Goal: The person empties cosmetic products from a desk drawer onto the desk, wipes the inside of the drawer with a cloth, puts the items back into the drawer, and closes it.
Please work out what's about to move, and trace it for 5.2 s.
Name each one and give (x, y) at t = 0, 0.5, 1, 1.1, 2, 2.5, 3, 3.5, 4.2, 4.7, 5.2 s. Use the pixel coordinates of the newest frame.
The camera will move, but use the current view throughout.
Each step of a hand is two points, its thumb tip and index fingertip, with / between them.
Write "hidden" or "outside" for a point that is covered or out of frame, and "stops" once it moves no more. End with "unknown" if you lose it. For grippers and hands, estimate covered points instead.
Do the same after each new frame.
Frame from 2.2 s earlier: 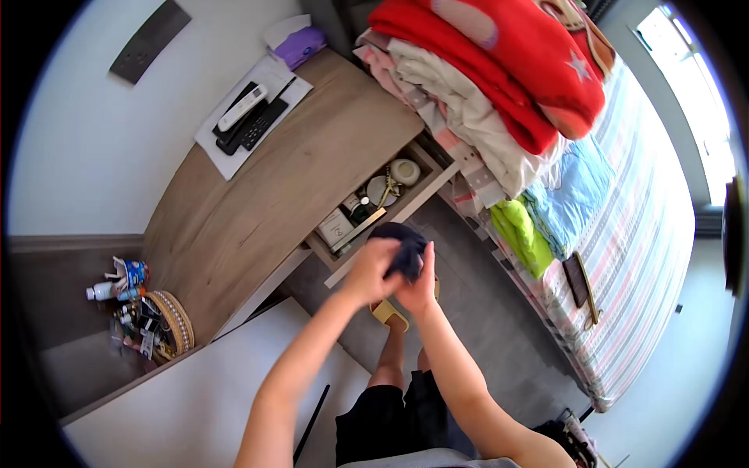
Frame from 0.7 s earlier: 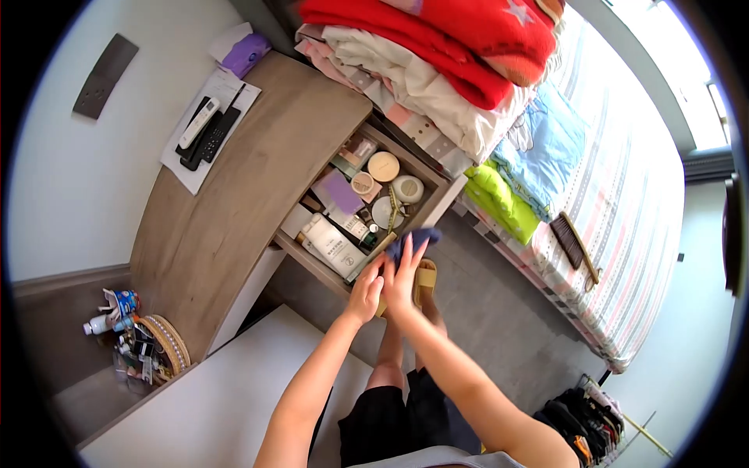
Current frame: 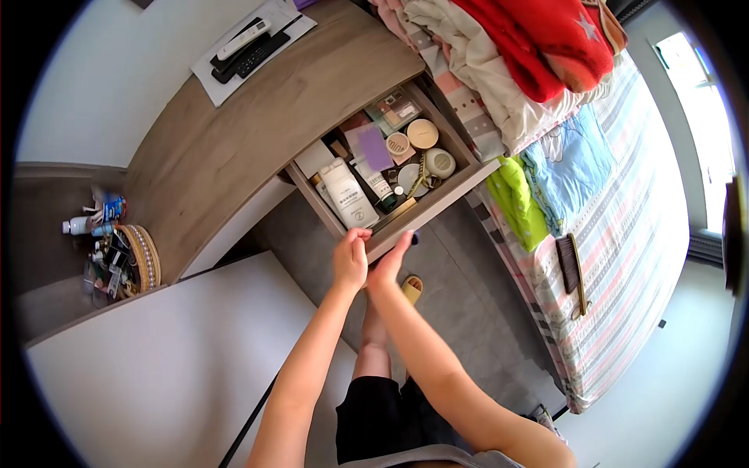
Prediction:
dark navy cloth: (411, 240) (388, 271) (372, 250) (370, 249) (289, 239) (327, 220) (390, 119) (473, 152) (338, 229) (227, 170) (227, 170)
left hand: (357, 237)/(368, 234) (356, 239)/(368, 234) (324, 243)/(335, 231) (327, 261)/(335, 250) (290, 222)/(303, 216) (344, 249)/(345, 228) (397, 124)/(387, 116) (485, 172)/(478, 156) (317, 225)/(318, 222) (243, 194)/(229, 190) (339, 208)/(333, 198)
right hand: (407, 235)/(388, 228) (399, 263)/(395, 254) (347, 271)/(350, 263) (350, 278)/(350, 267) (303, 274)/(296, 232) (414, 205)/(433, 174) (476, 181)/(476, 165) (485, 183)/(480, 169) (477, 185)/(475, 170) (367, 197)/(378, 188) (372, 197)/(389, 173)

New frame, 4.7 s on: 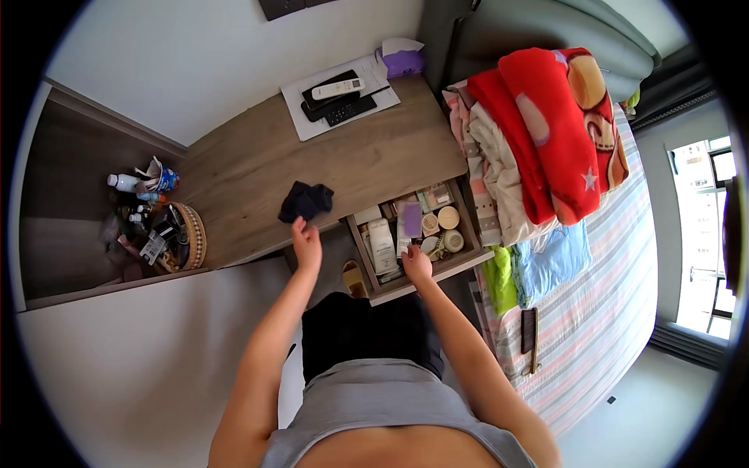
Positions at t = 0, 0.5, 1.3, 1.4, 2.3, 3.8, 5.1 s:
large white tube: (382, 246) (382, 244) (391, 238) (380, 229) (318, 149) stops
white tube with green cap: (403, 242) (406, 239) (410, 222) (405, 204) (366, 135) stops
purple packet: (411, 220) (411, 220) hidden hidden (405, 219) (352, 150) (352, 150)
white tube with gold cap: hidden hidden hidden hidden (385, 244) (282, 155) (282, 155)
black bottle: hidden hidden hidden hidden hidden (396, 243) (366, 241)
red checkered box: hidden hidden hidden hidden (372, 218) (372, 218) (381, 239)
left hand: (314, 226)/(301, 217) (380, 257)/(375, 246) (398, 235)/(380, 230) (383, 219)/(367, 217) (398, 241)/(377, 234) (361, 234)/(362, 222) (380, 253)/(365, 249)
right hand: (401, 254)/(408, 248) (402, 253)/(417, 237) (413, 234)/(415, 224) (409, 216)/(409, 205) (392, 224)/(408, 222) (395, 237)/(395, 231) (396, 236)/(405, 219)

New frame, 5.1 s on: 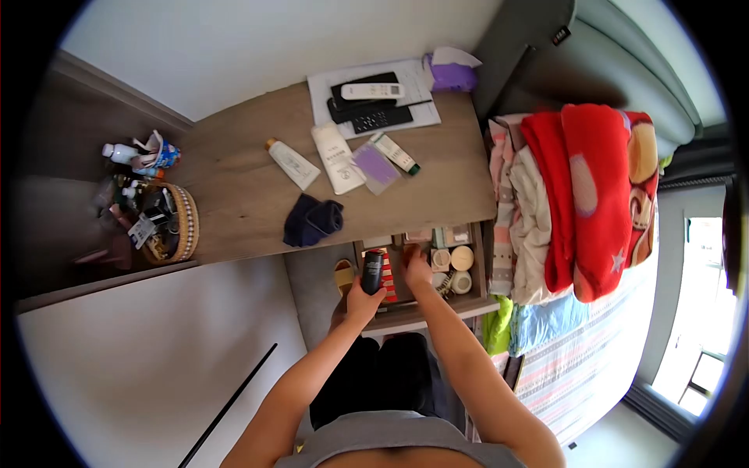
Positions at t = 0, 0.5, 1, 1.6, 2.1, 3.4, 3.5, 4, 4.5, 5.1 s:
black bottle: (371, 271) (266, 195) (276, 153) stops
red checkered box: (387, 276) (281, 195) (268, 170) stops
amber bottle: (411, 252) (379, 259) (318, 169) (322, 193) stops
round beige compact: (462, 257) (462, 257) (462, 257) (462, 257) (459, 256) (444, 160) stops
small round cream compact: (441, 257) (441, 257) (441, 257) (438, 258) (435, 258) (439, 183) stops
pink square compact: (441, 267) hidden hidden hidden hidden (436, 269) (435, 269) (422, 253) (417, 189) (417, 189)
round black compact with silver pattern: hidden hidden hidden hidden hidden (453, 255) (453, 254) (457, 249) (467, 174) (467, 174)
left hand: (384, 289)/(369, 279) (284, 203)/(274, 203) (276, 209)/(264, 195) (382, 268)/(383, 259) (440, 263)/(419, 251) (429, 266)/(433, 252) (431, 277)/(433, 256) (426, 261)/(419, 239) (410, 230)/(411, 216) (430, 275)/(431, 247)
right hand: (403, 266)/(417, 250) (381, 263)/(382, 252) (320, 188)/(335, 169) (442, 268)/(446, 257) (452, 273)/(468, 252) (456, 262)/(461, 247) (453, 268)/(456, 249) (449, 257)/(472, 236) (475, 242)/(484, 225) (450, 291)/(449, 276)

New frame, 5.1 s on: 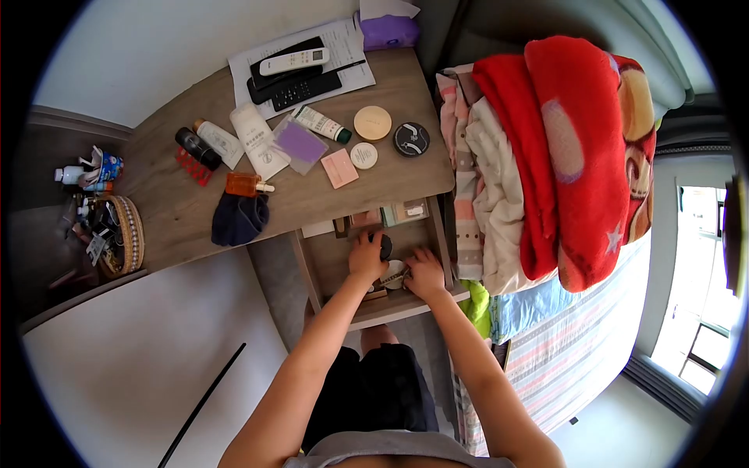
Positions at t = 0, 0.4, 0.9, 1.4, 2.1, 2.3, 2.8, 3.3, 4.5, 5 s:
powder jar with black lid: (380, 246) (327, 241) (308, 150) stops
gold hair claw: (401, 276) (414, 216) (366, 163) (378, 174) stops
small tan square item: (370, 273) (370, 273) (370, 273) (352, 264) (328, 252) (285, 200) (282, 160) stops
small clear perfume bottle: (367, 285) (367, 285) (367, 285) (354, 284) (336, 282) (305, 226) (281, 180) stops
round white compact: (393, 275) (393, 275) (393, 275) (393, 275) (392, 275) (392, 274) (348, 237) (316, 194) stops
long slim metallic boxes: (373, 295) (373, 295) (373, 295) (373, 295) (373, 295) (373, 295) (373, 295) (362, 296) (279, 224) (246, 137)
rounded white jar: (412, 269) (412, 269) (412, 269) (412, 269) (412, 269) (412, 269) (412, 269) hidden (350, 209) (279, 133)
left hand: (383, 263)/(381, 230) (342, 250)/(310, 229) (301, 191)/(290, 176) (375, 288)/(383, 271) (322, 261)/(316, 253) (280, 216)/(274, 206) (272, 208)/(263, 187) (352, 302)/(351, 288) (289, 232)/(278, 227) (286, 247)/(288, 239)
right hand: (409, 279)/(406, 262) (405, 227)/(407, 231) (367, 176)/(384, 159) (395, 251)/(394, 241) (396, 282)/(399, 260) (394, 280)/(397, 260) (354, 237)/(364, 227) (393, 238)/(395, 227) (356, 202)/(364, 188) (379, 238)/(379, 231)

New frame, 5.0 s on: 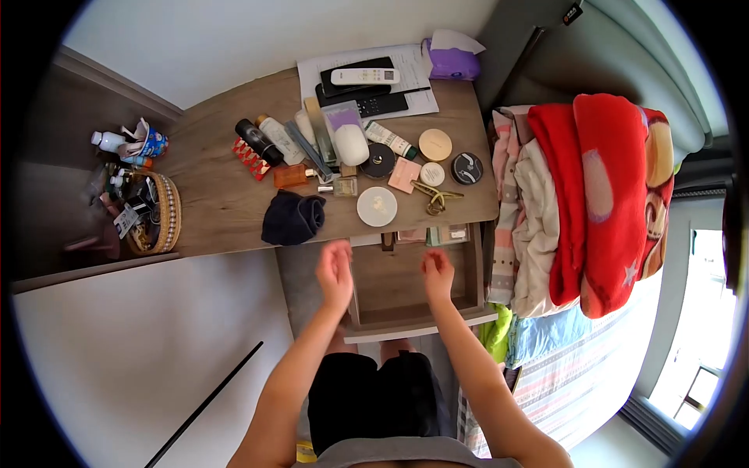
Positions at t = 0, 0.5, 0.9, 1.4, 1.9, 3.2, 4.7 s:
foundation bottle with black cap: (387, 241) (389, 238) (385, 238) (389, 247) (389, 263) (194, 188) (194, 188)
stack of green makeup palettes: (448, 234) (447, 233) (449, 231) (450, 249) (461, 276) (217, 164) (217, 164)
white square box: (365, 240) (365, 240) (365, 240) (365, 240) (365, 240) (365, 240) (376, 256)
stack of pink makeup cases: (412, 235) (412, 235) (412, 235) (412, 235) (412, 235) (412, 235) (419, 268)
left hand: (345, 251)/(347, 244) (397, 238)/(391, 244) (400, 234)/(388, 238) (393, 258)/(389, 260) (384, 286)/(384, 281) (271, 264)/(275, 263) (366, 257)/(369, 258)
right hand: (426, 255)/(426, 249) (462, 230)/(455, 233) (457, 225)/(445, 229) (461, 258)/(454, 256) (476, 287)/(468, 275) (360, 268)/(359, 263) (424, 273)/(423, 270)

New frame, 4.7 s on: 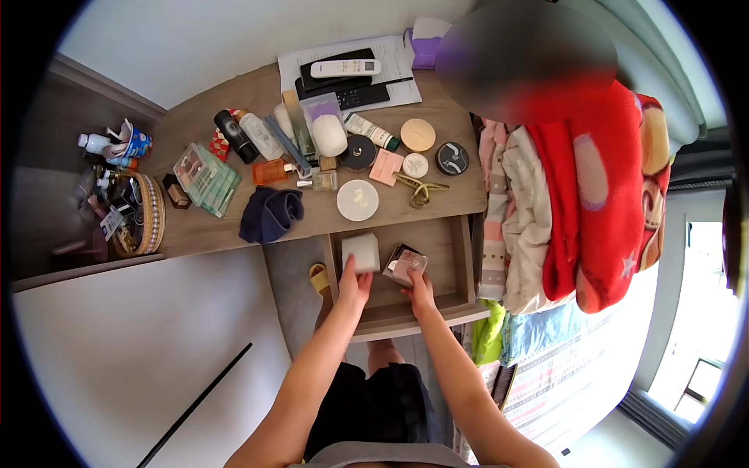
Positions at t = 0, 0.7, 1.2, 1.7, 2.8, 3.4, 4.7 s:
dark navy cloth: (270, 214) (270, 214) (270, 214) (269, 220) (365, 255) (430, 261) (377, 297)
white square box: (360, 253) (203, 251) (188, 195) stops
stack of pink makeup cases: (405, 264) (246, 234) (228, 181) stops
left hand: (350, 254)/(354, 255) (200, 261)/(204, 264) (193, 222)/(190, 207) (238, 246)/(235, 236) (390, 277)/(380, 254) (438, 287)/(450, 265) (380, 305)/(381, 295)
right hand: (410, 269)/(410, 266) (245, 236)/(254, 234) (237, 197)/(240, 195) (266, 234)/(269, 219) (448, 292)/(451, 280) (450, 292)/(454, 280) (455, 292)/(457, 281)

